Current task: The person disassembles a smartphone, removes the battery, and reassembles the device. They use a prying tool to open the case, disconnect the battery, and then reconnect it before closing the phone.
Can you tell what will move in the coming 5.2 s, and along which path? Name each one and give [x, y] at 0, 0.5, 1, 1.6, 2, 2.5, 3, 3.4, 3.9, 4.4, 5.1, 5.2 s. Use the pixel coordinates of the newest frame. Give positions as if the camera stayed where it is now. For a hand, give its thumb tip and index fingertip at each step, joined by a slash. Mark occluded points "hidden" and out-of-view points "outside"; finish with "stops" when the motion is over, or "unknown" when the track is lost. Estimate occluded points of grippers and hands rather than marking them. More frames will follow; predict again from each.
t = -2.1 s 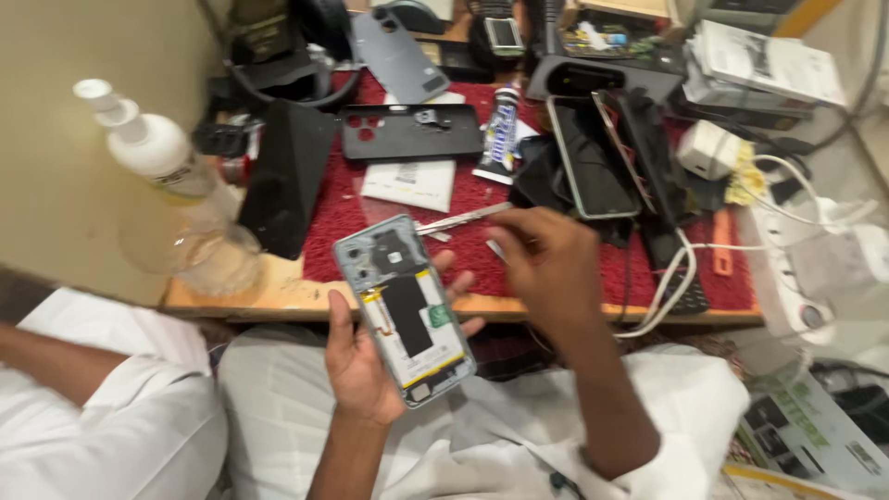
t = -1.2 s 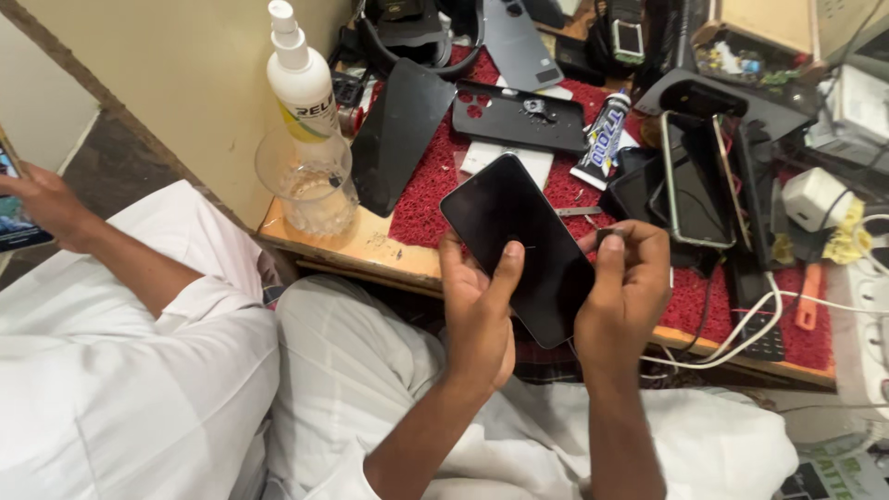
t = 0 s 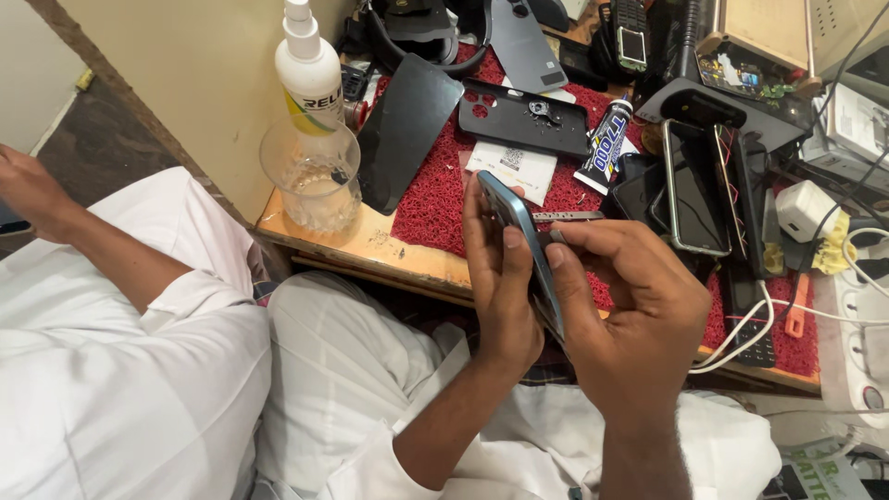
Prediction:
light blue smartphone with open back: [525, 253] [514, 236] [526, 249] [541, 247] [560, 243] [548, 235] [543, 238] [556, 259] [551, 148] [539, 91] [530, 90] [530, 91]
small grey metal prying blade: [547, 239] [553, 244] [564, 245] [574, 237] [592, 235] [590, 232] [579, 228] [568, 227] stops
left hand: [509, 232]/[477, 180] [525, 235]/[475, 183] [538, 233]/[484, 173] [566, 221]/[513, 161] [587, 218]/[533, 150] [576, 209]/[522, 144] [569, 205]/[521, 149] [552, 202]/[561, 175] [593, 113]/[518, 63] [600, 51]/outside [602, 63]/outside [604, 63]/outside
right hand: [559, 251]/[564, 229] [556, 255]/[570, 240] [576, 246]/[581, 231] [588, 239]/[590, 221] [618, 238]/[613, 221] [622, 224]/[617, 207] [608, 216]/[609, 205] [599, 212]/[594, 198] [617, 129]/[620, 122] [607, 60]/[610, 43] [607, 78]/[601, 61] [611, 79]/[604, 61]

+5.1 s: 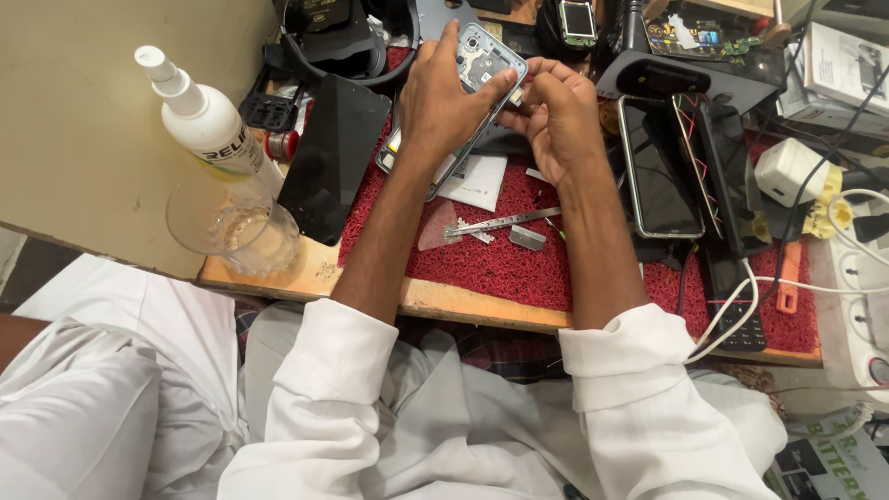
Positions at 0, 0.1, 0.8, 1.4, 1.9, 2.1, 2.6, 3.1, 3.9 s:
light blue smartphone with open back: [453, 111] [453, 112] [456, 103] [446, 163] [461, 217] [464, 221] [475, 230] [486, 234] [491, 238]
SIM card tray: [517, 97] [520, 98] [503, 127] [518, 131] stops
left hand: [520, 72]/[448, 10] [523, 72]/[450, 11] [517, 40]/outside [337, 108]/[462, 59] [345, 140]/[519, 142] [355, 144]/[528, 155] [369, 148]/[541, 182] [392, 156]/[554, 186] [400, 156]/[555, 192]
right hand: [531, 87]/[521, 69] [534, 87]/[524, 69] [517, 130]/[513, 120] [453, 259]/[502, 164] [515, 327]/[529, 205] [520, 290]/[521, 206] [504, 311]/[488, 260] [522, 260]/[491, 274] [526, 281]/[498, 267]

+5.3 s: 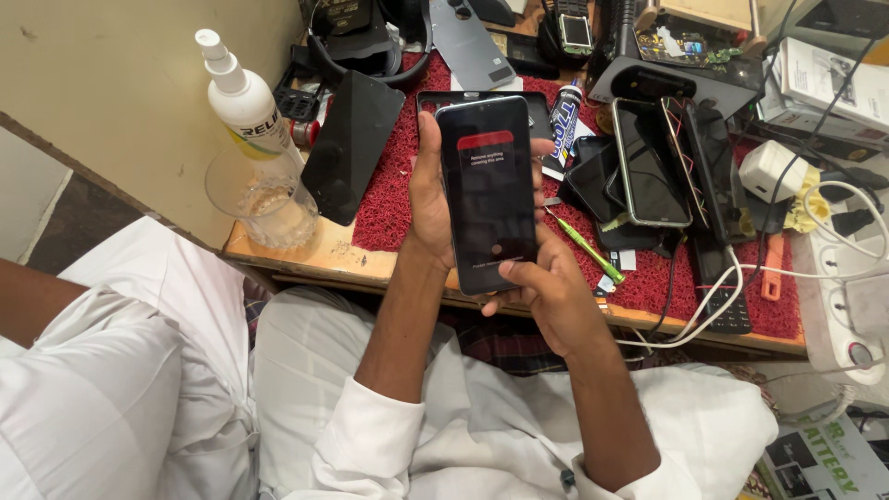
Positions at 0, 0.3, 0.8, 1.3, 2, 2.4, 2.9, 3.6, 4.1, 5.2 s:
light blue smartphone with open back: [489, 193] [480, 190] [423, 219] [408, 226] [452, 246] [457, 246] [444, 220] [449, 225] [466, 239] [481, 242]
small grey metal prying blade: hidden hidden [522, 221] [517, 212] [447, 195] [452, 202] [457, 201] [488, 216] [500, 213] [519, 230]
left hand: [411, 117]/[542, 144] [397, 123]/[516, 129] [382, 179]/[436, 152] [355, 193]/[412, 157] [424, 211]/[438, 169] [430, 220]/[432, 171] [452, 218]/[414, 169] [466, 225]/[417, 175] [479, 230]/[430, 177] [493, 241]/[457, 173]
right hand: [507, 263]/[495, 227] [464, 281]/[532, 201] [469, 272]/[472, 240] [522, 223]/[525, 217] [460, 202]/[461, 191] [463, 211]/[466, 196] [467, 212]/[471, 204] [486, 220]/[489, 218] [502, 221]/[505, 220] [525, 239]/[523, 230]

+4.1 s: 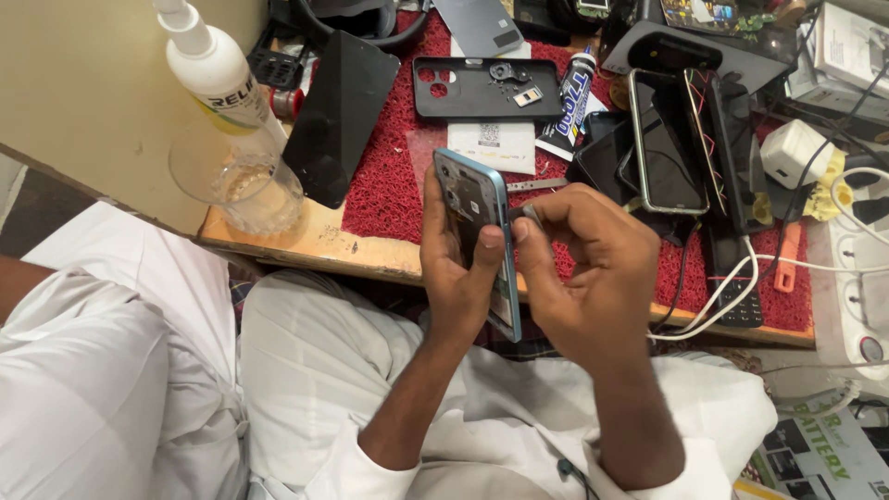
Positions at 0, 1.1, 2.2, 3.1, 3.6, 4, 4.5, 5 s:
light blue smartphone with open back: [479, 239] [497, 244] [510, 248] [508, 249] [514, 249] [514, 244] [511, 237] [518, 151]
small grey metal prying blade: [524, 217] [545, 237] [541, 239] [528, 258] [537, 245] [537, 259] [529, 273] [526, 203]
left hand: [496, 232]/[438, 166] [514, 247]/[468, 162] [505, 216]/[499, 163] [491, 200]/[516, 162] [498, 201]/[523, 159] [502, 199]/[514, 157] [497, 193]/[508, 154] [499, 100]/[531, 101]
right hand: [525, 224]/[528, 223] [551, 246]/[549, 235] [543, 234]/[540, 234] [537, 252]/[530, 252] [543, 238]/[539, 243] [542, 254]/[539, 254] [529, 264]/[527, 267] [528, 215]/[539, 223]

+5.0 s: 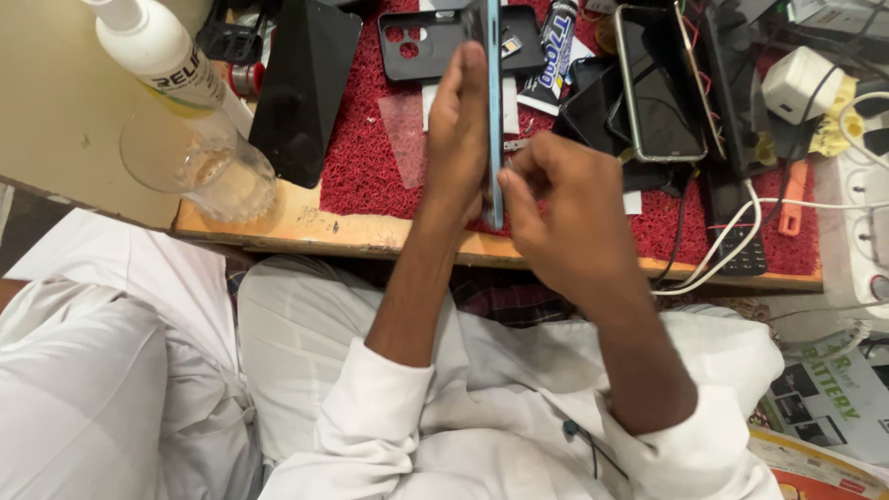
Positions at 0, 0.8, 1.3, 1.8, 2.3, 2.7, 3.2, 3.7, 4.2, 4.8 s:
light blue smartphone with open back: [493, 111] [488, 92] [484, 99] [490, 114] [474, 92] [431, 64] [494, 107] [487, 102] [502, 106] [520, 109]
small grey metal prying blade: [506, 167] [505, 174] [505, 178] [506, 180] [504, 179] [517, 142] [526, 175] stops
left hand: [467, 57]/[504, 56] [462, 19]/[505, 26] [460, 25]/[506, 40] [469, 23]/[498, 49] [432, 17]/[473, 30] [376, 41]/[440, 24] [468, 139]/[439, 115] [477, 64]/[441, 20] [488, 77]/[466, 34] [513, 86]/[493, 50]
right hand: [508, 179]/[520, 187] [494, 175]/[508, 178] [501, 179]/[495, 185] [495, 180]/[494, 189] [504, 192]/[511, 179] [510, 144]/[516, 99] [536, 50]/[526, 14] [498, 82]/[514, 4] [512, 95]/[555, 34] [524, 96]/[618, 57]

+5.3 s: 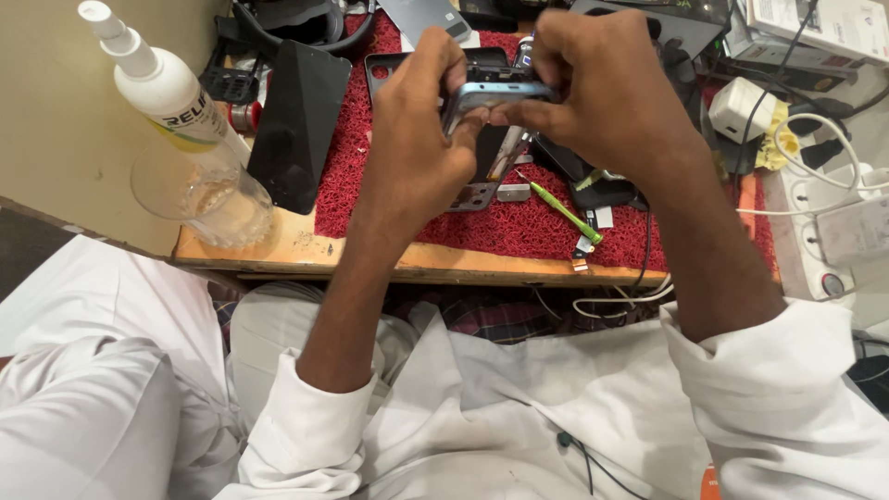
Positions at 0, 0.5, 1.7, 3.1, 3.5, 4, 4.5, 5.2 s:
light blue smartphone with open back: [492, 139] [414, 140] [423, 168] [451, 155] [453, 154] [458, 154] stops
left hand: [481, 108]/[455, 86] [391, 109]/[350, 89] [400, 176]/[354, 168] [410, 156]/[379, 133] [412, 157]/[381, 132] [414, 157]/[387, 134] [413, 153]/[384, 132] [420, 150]/[391, 133]
right hand: [501, 117]/[568, 81] [424, 192]/[460, 142] [467, 179]/[475, 141] [511, 158]/[534, 121] [510, 154]/[537, 127] [516, 157]/[539, 138] [510, 174]/[542, 137] [466, 170]/[538, 133]

